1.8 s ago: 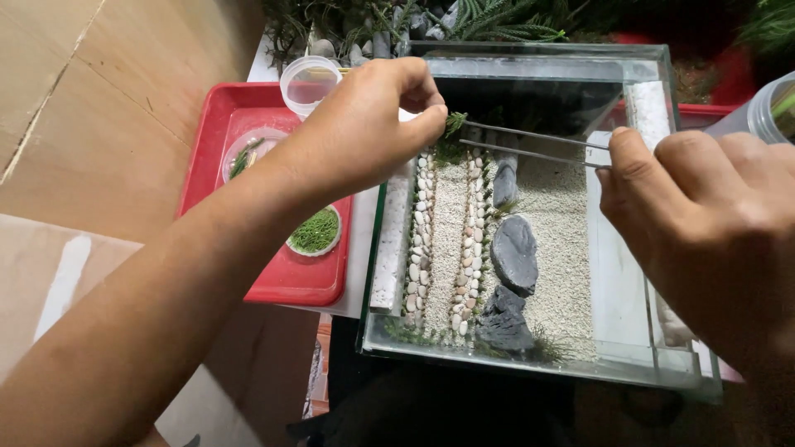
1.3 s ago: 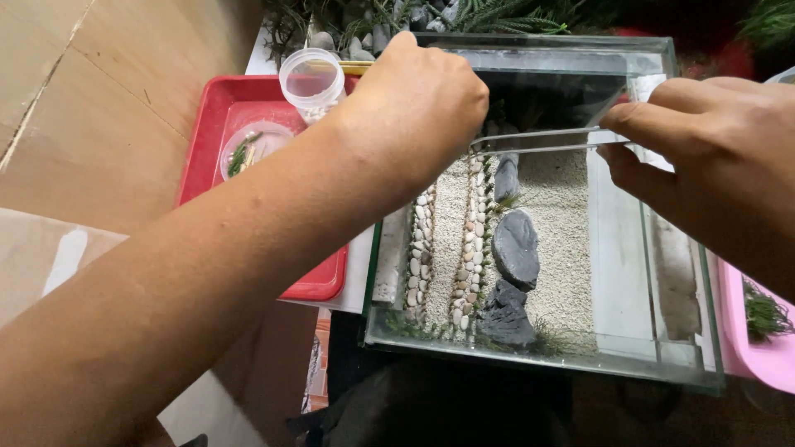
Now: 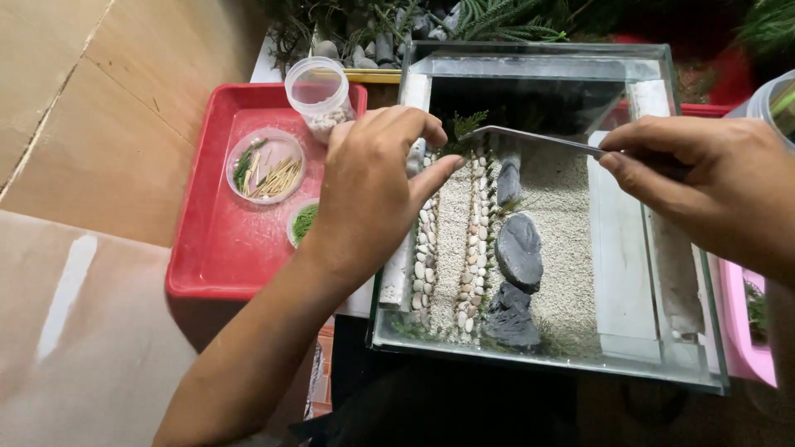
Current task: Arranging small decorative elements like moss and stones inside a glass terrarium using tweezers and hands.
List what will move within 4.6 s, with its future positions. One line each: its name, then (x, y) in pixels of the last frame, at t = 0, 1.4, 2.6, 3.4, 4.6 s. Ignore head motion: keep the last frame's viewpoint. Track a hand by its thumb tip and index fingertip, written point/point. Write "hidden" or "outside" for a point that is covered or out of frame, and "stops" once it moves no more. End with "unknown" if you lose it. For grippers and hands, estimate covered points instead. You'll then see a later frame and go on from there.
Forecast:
long curved metal tweezers: (586, 148) (586, 151) (581, 149) (610, 154) (604, 160)
leafy green moss sprig: (468, 124) (461, 132) (462, 133) (475, 160) (478, 161)
left hand: (464, 164)/(445, 149) (455, 152)/(444, 145) (450, 148)/(439, 145) (476, 172)/(467, 164) (478, 180)/(474, 177)
right hand: (606, 163)/(601, 153) (606, 166)/(606, 155) (596, 163)/(596, 153) (646, 169)/(647, 146) (628, 169)/(630, 170)

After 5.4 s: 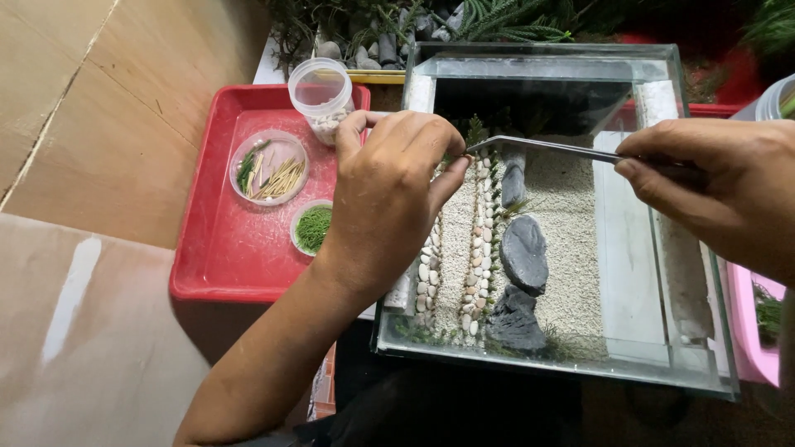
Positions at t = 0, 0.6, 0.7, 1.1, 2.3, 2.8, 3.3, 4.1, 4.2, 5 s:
long curved metal tweezers: (599, 154) (604, 148) (609, 147) (580, 184) (529, 202) (554, 188) (616, 163) (618, 165) (621, 169) (603, 175)
leafy green moss sprig: (476, 135) (456, 206) (456, 206) (456, 206) (456, 206) (470, 180) (485, 153) (481, 159) (482, 165) (489, 171)
left hand: (466, 161)/(457, 155) (467, 163)/(456, 162) (466, 164)/(455, 160) (463, 160)/(452, 156) (463, 155)/(452, 162) (460, 151)/(453, 157) (460, 144)/(464, 137) (474, 152)/(472, 157) (480, 156)/(475, 162) (489, 163)/(482, 165)
right hand: (618, 167)/(622, 169) (626, 163)/(625, 154) (634, 160)/(637, 156) (595, 188)/(607, 190) (584, 193)/(578, 218) (596, 190)/(597, 201) (649, 177)/(645, 171) (644, 179)/(643, 165) (650, 184)/(649, 165) (619, 187)/(618, 175)

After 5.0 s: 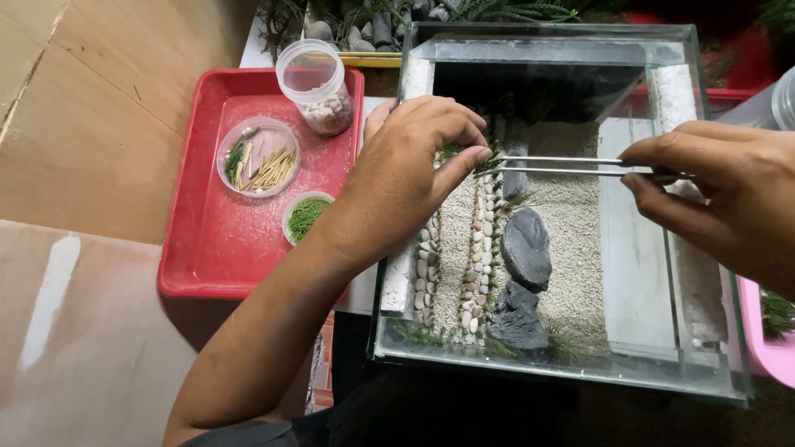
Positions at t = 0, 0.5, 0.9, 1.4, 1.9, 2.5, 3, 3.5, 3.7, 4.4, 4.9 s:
long curved metal tweezers: (609, 166) (606, 167) (606, 168) (619, 156) (572, 136) (539, 133) (538, 136) (539, 140) (534, 142) stops
leafy green moss sprig: (488, 161) (485, 161) (487, 161) (492, 152) (470, 142) (448, 128) (451, 124) (454, 126) stops
left hand: (489, 154)/(481, 156) (488, 154)/(481, 160) (488, 154)/(481, 159) (475, 129)/(473, 97) (458, 124)/(464, 86) (462, 122)/(468, 82) (469, 122)/(474, 84) (470, 120)/(477, 85) stops
right hand: (626, 179)/(625, 166) (625, 174)/(625, 169) (625, 176)/(625, 172) (642, 159)/(642, 155) (606, 122)/(636, 165) (563, 128)/(588, 151) (561, 132)/(587, 159) (568, 138)/(586, 160) (564, 139)/(582, 161) (569, 143)/(576, 160) (568, 143)/(575, 160)

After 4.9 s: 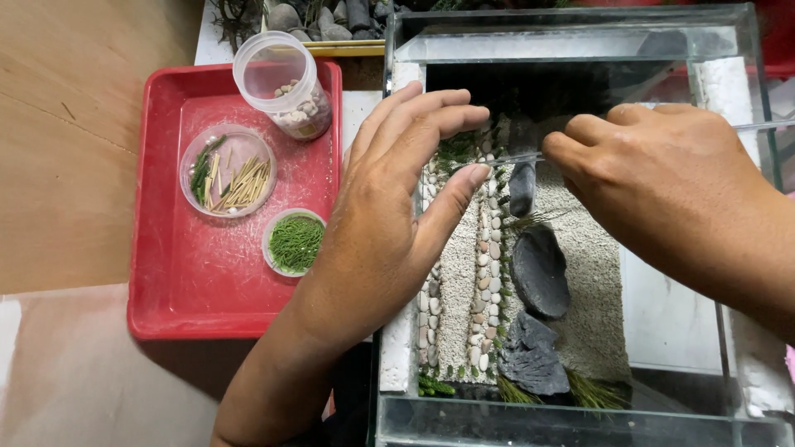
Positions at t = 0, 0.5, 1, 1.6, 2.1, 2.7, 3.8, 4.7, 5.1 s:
right hand: (584, 157)/(593, 179) (586, 162)/(587, 177) (582, 165)/(585, 177) (582, 163)/(582, 180) (585, 166)/(579, 177) (589, 167)/(581, 177) (582, 166)/(598, 197) (578, 167)/(595, 190) (584, 168)/(603, 191)

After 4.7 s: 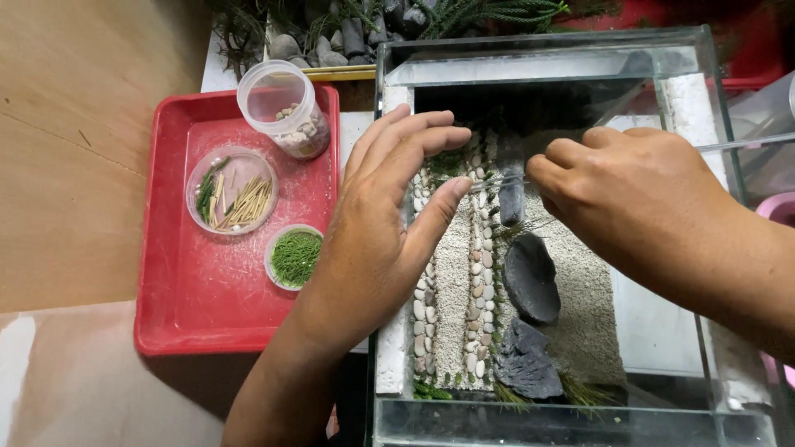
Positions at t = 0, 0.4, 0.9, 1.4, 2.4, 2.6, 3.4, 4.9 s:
long curved metal tweezers: (522, 179) (529, 178) (533, 178) (570, 162) (562, 151) (563, 152) (556, 150) (557, 147)
left hand: (465, 183)/(468, 138) (464, 184)/(471, 141) (450, 181)/(454, 131) (226, 224)/(223, 217) (301, 263)/(294, 257) (291, 261)/(287, 256) (279, 255)/(274, 256) (320, 256)/(306, 233)
right hand: (560, 180)/(577, 200) (566, 180)/(584, 201) (556, 172)/(593, 202) (587, 172)/(582, 144) (579, 164)/(576, 137) (578, 163)/(576, 139) (573, 161)/(569, 143) (570, 159)/(572, 140)

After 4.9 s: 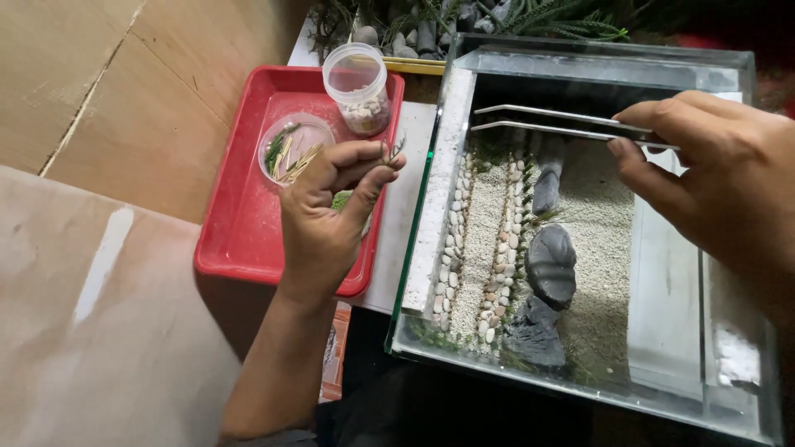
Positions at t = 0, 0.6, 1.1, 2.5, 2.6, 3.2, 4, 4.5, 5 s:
long curved metal tweezers: (604, 129) (582, 157) (581, 159) (584, 154) (584, 154) (581, 152) (580, 155) (601, 153) (593, 151)
thin dark green needle sprig: (395, 151) (444, 159) (456, 162) (464, 155) (464, 155) (464, 151) (464, 153) (484, 151) (502, 151)
left hand: (388, 173)/(381, 153) (432, 175)/(431, 145) (436, 181)/(437, 148) (448, 169)/(446, 161) (448, 167)/(445, 164) (447, 167)/(444, 166) (445, 164)/(443, 164) (448, 175)/(442, 161) (407, 216)/(446, 244)
right hand: (614, 139)/(618, 124) (599, 176)/(593, 151) (595, 174)/(589, 158) (599, 165)/(597, 157) (599, 163)/(598, 157) (597, 169)/(595, 153) (594, 163)/(596, 159) (616, 154)/(616, 153) (620, 148)/(653, 180)

